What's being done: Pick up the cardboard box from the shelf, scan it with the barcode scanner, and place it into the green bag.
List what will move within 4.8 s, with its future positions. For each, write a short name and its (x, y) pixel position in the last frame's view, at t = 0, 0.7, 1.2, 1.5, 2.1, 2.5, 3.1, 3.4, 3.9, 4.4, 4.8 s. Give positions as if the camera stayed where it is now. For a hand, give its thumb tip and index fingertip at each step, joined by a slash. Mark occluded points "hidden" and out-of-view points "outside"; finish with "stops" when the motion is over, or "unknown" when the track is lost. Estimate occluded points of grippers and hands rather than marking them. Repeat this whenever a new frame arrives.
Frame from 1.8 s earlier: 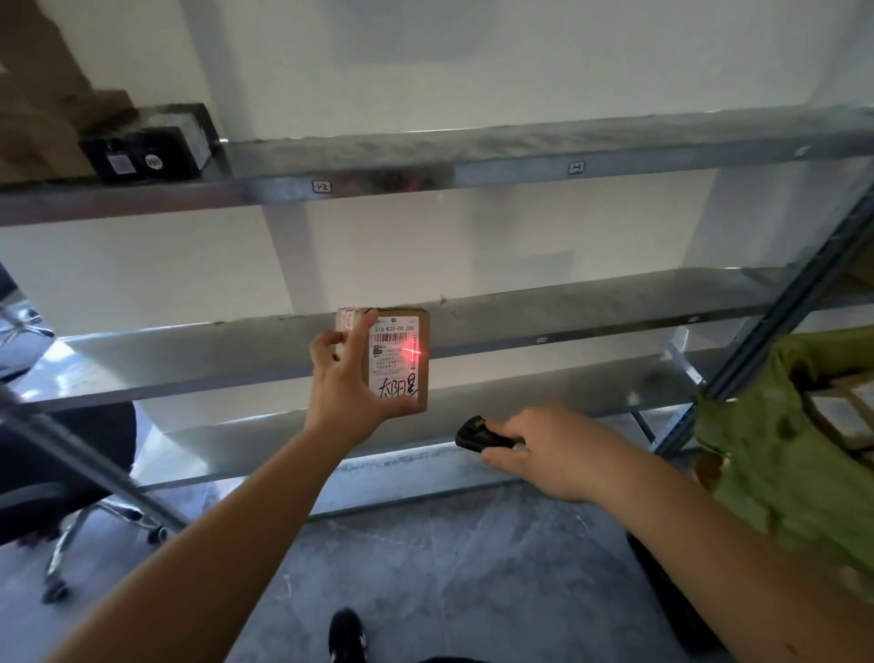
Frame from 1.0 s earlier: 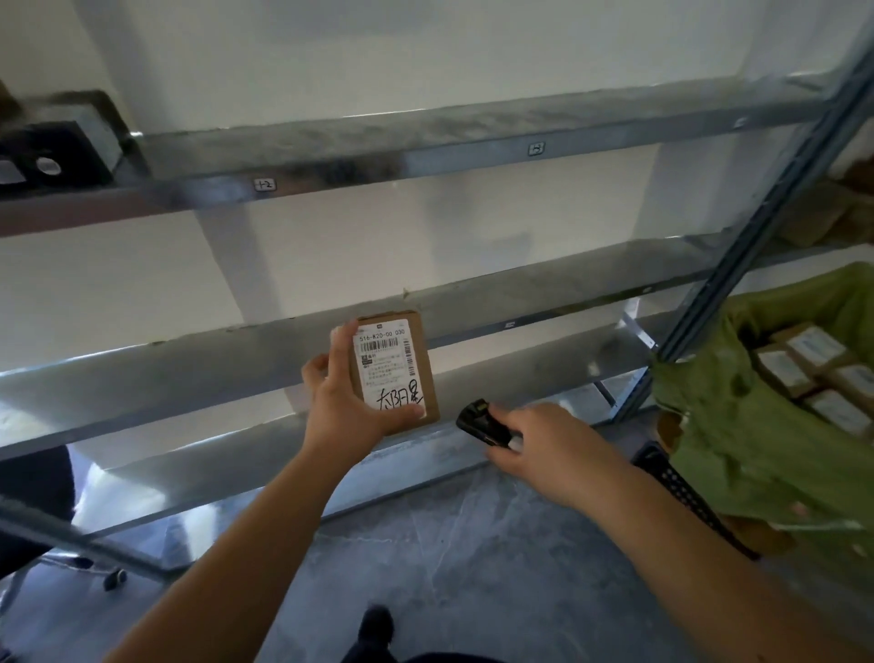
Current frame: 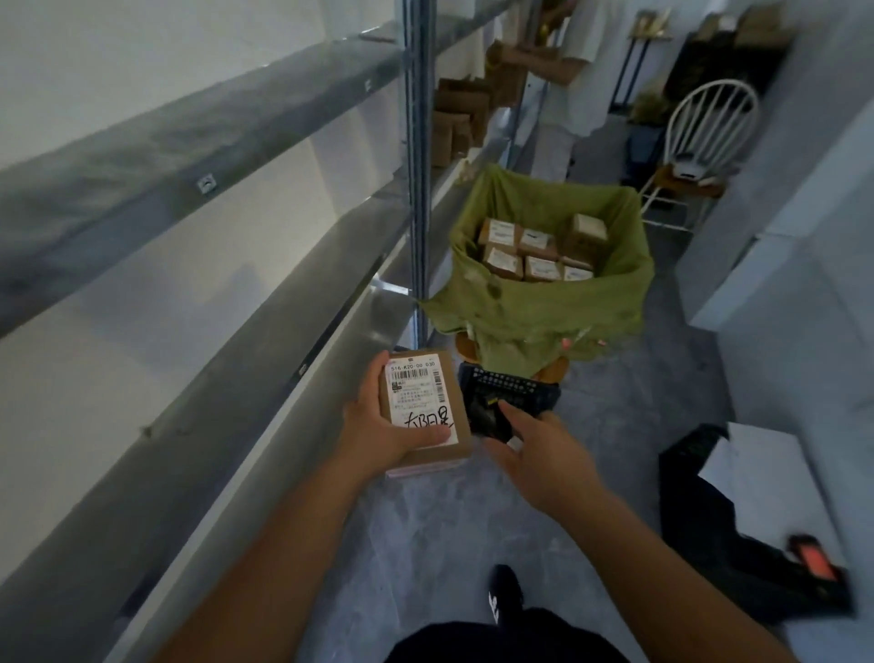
black handheld barcode scanner: (492, 417) (603, 308) (611, 234) (603, 222) (599, 225) (595, 222) (541, 234) (485, 284) (365, 488) outside hidden
cardboard box with pink tape: (423, 407) (544, 294) (545, 234) (551, 218) (555, 226) (556, 226) (556, 226) (556, 226) hidden hidden hidden
left hand: (449, 440)/(392, 356) (577, 292)/(530, 253) (564, 222)/(531, 197) (567, 202)/(540, 189) (564, 213)/(549, 201) (567, 215)/(550, 201) (522, 247)/(487, 229) (485, 316)/(433, 297) (387, 602)/(258, 647) unknown
right hand: (486, 435)/(505, 396) (602, 314)/(612, 301) (607, 233)/(621, 229) (598, 221)/(614, 219) (596, 224)/(611, 223) (595, 223)/(602, 221) (548, 235)/(535, 230) (496, 287)/(473, 275) (388, 502)/(334, 470) outside unknown

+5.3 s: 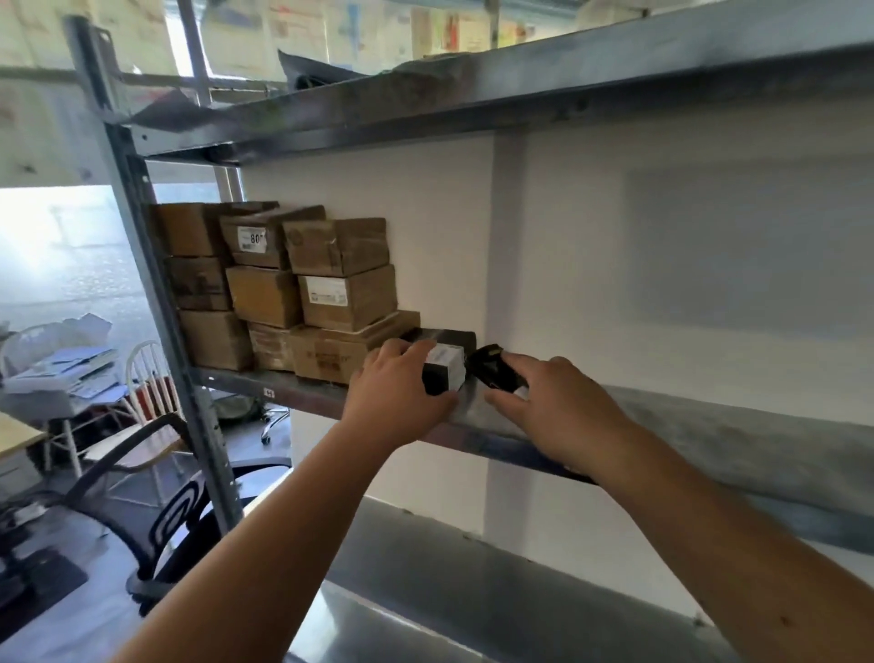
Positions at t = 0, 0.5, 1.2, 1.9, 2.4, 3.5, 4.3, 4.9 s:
black handheld barcode scanner: (494, 369) (501, 369) (492, 416) (577, 432) (632, 437) (553, 571) (575, 599) outside
black box with white label: (440, 360) (441, 357) (476, 392) (553, 395) (559, 380) (547, 372) (545, 377) (675, 561)
left hand: (458, 390)/(431, 334) (444, 393)/(432, 350) (418, 407)/(430, 377) (528, 371)/(519, 352) (540, 404)/(527, 337) (536, 425)/(521, 332) (530, 431)/(512, 334) (603, 623)/(632, 473)
right hand: (489, 385)/(492, 359) (492, 382)/(506, 367) (477, 427)/(496, 417) (558, 445)/(586, 421) (616, 447)/(638, 417) (536, 588)/(579, 540) (553, 619)/(597, 578) outside

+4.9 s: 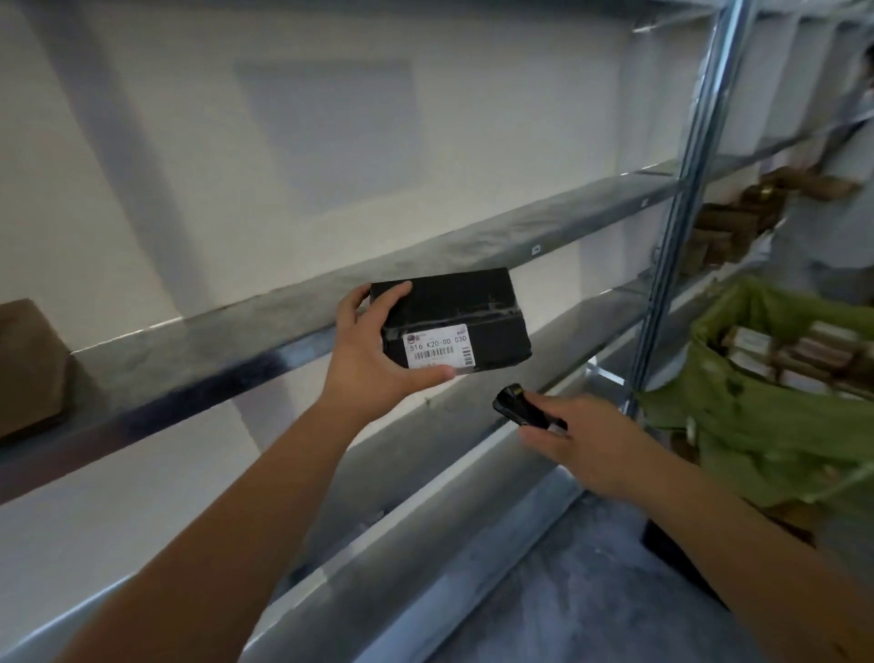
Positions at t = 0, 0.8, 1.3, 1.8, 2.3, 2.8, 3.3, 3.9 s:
black handheld barcode scanner: (522, 409) (799, 445) outside outside (847, 328) (856, 333) (854, 327) (757, 341)
black box with white label: (452, 323) (716, 372) (783, 367) (786, 335) (777, 304) (787, 324) (794, 328) (794, 328)
left hand: (448, 377)/(410, 290) (717, 397)/(687, 333) (796, 375)/(744, 332) (799, 334)/(752, 310) (795, 302)/(744, 292) (793, 330)/(768, 320) (799, 327)/(774, 311) (723, 361)/(681, 338)
right hand: (519, 426)/(513, 399) (796, 449)/(796, 436) outside (868, 371)/outside (843, 325)/(854, 329) (854, 329)/(868, 334) (850, 329)/(847, 327) (765, 346)/(742, 330)

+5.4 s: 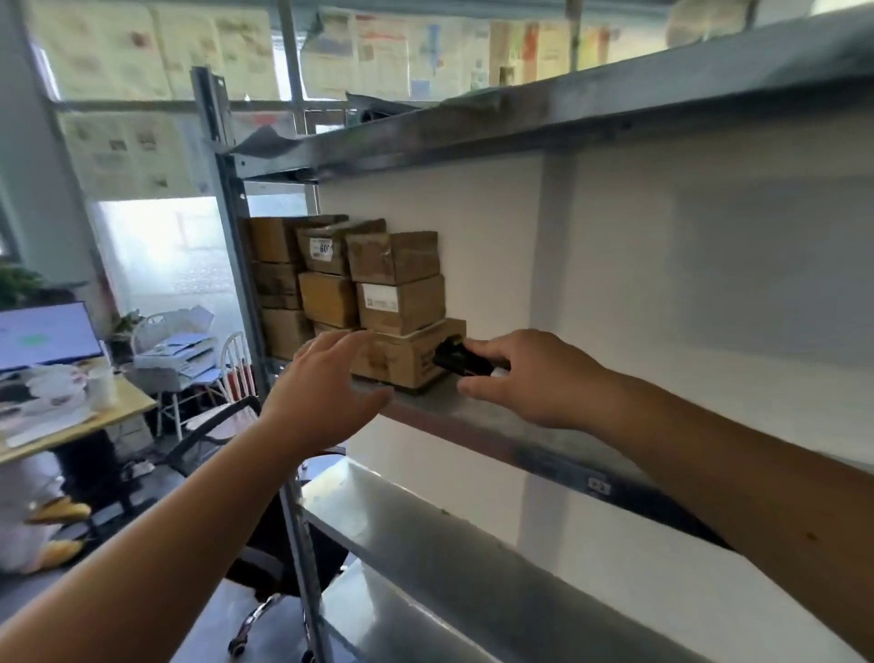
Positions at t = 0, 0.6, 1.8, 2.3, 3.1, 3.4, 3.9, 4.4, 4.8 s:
black handheld barcode scanner: (462, 360) (425, 276) (453, 260) (456, 260) (460, 272) (473, 314) (507, 461) outside outside
cardboard box with bold handwriting on its label: (392, 257) (392, 257) (403, 254) (406, 235) (390, 237) (407, 279) (438, 376) (420, 534) (390, 602)
left hand: (394, 387)/(372, 325) (378, 274)/(368, 231) (402, 232)/(400, 239) (393, 258)/(411, 229) (381, 286)/(372, 182) (399, 333)/(386, 220) (442, 448)/(413, 308) (418, 628)/(404, 470) outside/(383, 540)
right hand: (458, 377)/(461, 330) (418, 288)/(428, 257) (441, 269)/(463, 246) (445, 268)/(456, 251) (444, 276)/(466, 256) (458, 317)/(479, 296) (496, 472)/(507, 433) outside/(480, 656) outside

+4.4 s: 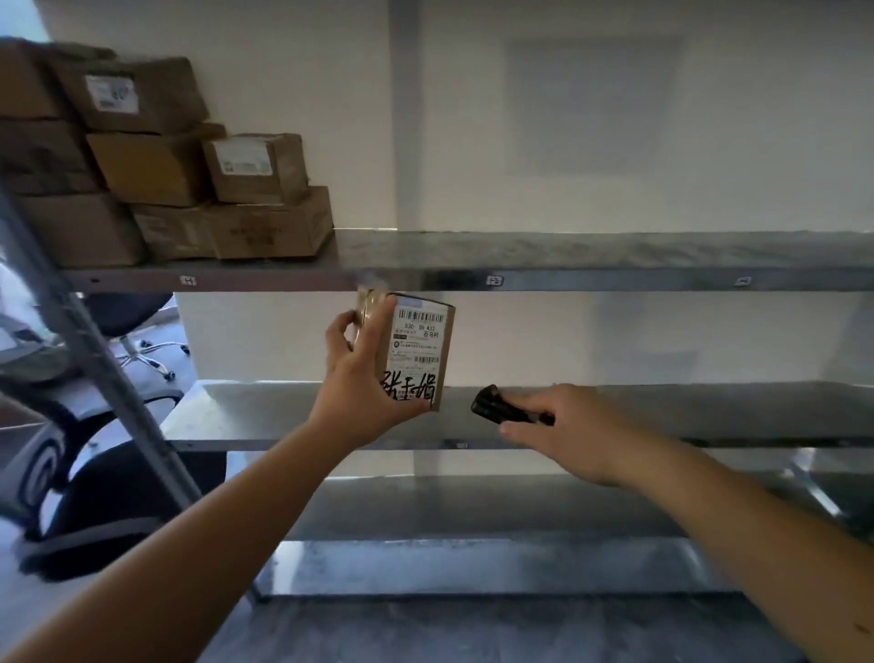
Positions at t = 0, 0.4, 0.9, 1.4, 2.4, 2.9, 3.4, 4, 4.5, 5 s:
black handheld barcode scanner: (498, 407) (491, 485) (485, 526) (520, 512) outside outside outside outside outside outside
cardboard box with bold handwriting on its label: (408, 350) (396, 414) (375, 447) (414, 478) (560, 558) (815, 604) outside outside outside outside
left hand: (433, 407)/(393, 297) (421, 470)/(384, 363) (407, 502)/(365, 387) (452, 541)/(385, 415) (556, 638)/(583, 492) outside/(821, 542) outside outside outside outside
right hand: (501, 423)/(490, 390) (491, 503)/(482, 465) (487, 547)/(477, 502) (516, 534)/(518, 489) outside outside outside outside outside outside

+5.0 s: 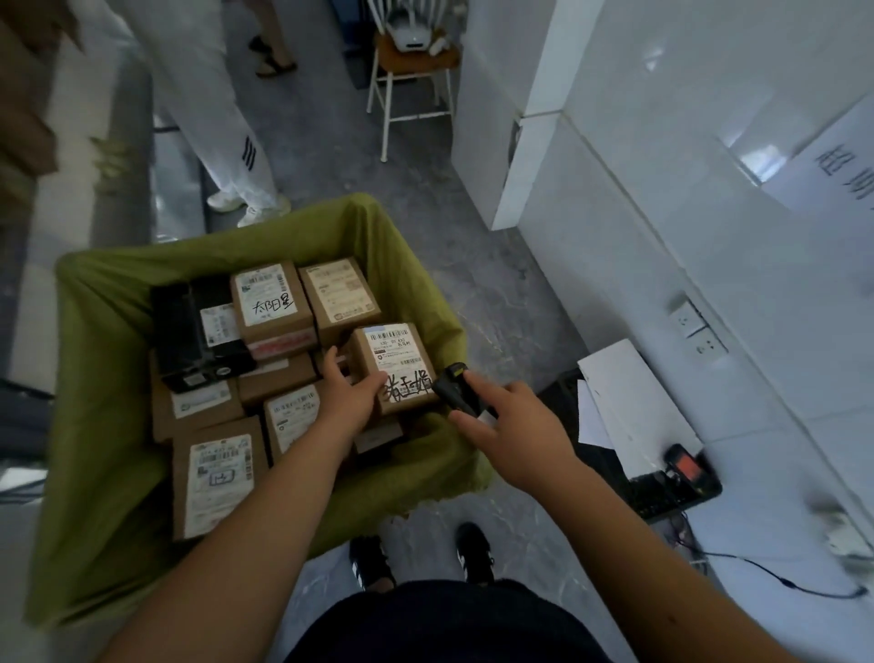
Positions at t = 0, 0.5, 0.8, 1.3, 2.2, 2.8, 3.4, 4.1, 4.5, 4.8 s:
black handheld barcode scanner: (459, 391) (470, 382) (475, 359) (470, 364) (321, 508) hidden hidden hidden hidden hidden
cardboard box with bold handwriting on its label: (392, 366) (394, 379) (384, 367) (371, 368) (398, 403) hidden hidden hidden hidden hidden
left hand: (381, 370)/(331, 348) (400, 368)/(364, 332) (430, 372)/(352, 329) (402, 376)/(336, 334) (283, 601)/(142, 603) unknown
right hand: (457, 409)/(472, 364) (469, 400)/(474, 353) (473, 375)/(482, 332) (462, 377)/(472, 339) (339, 528)/(300, 458) unknown

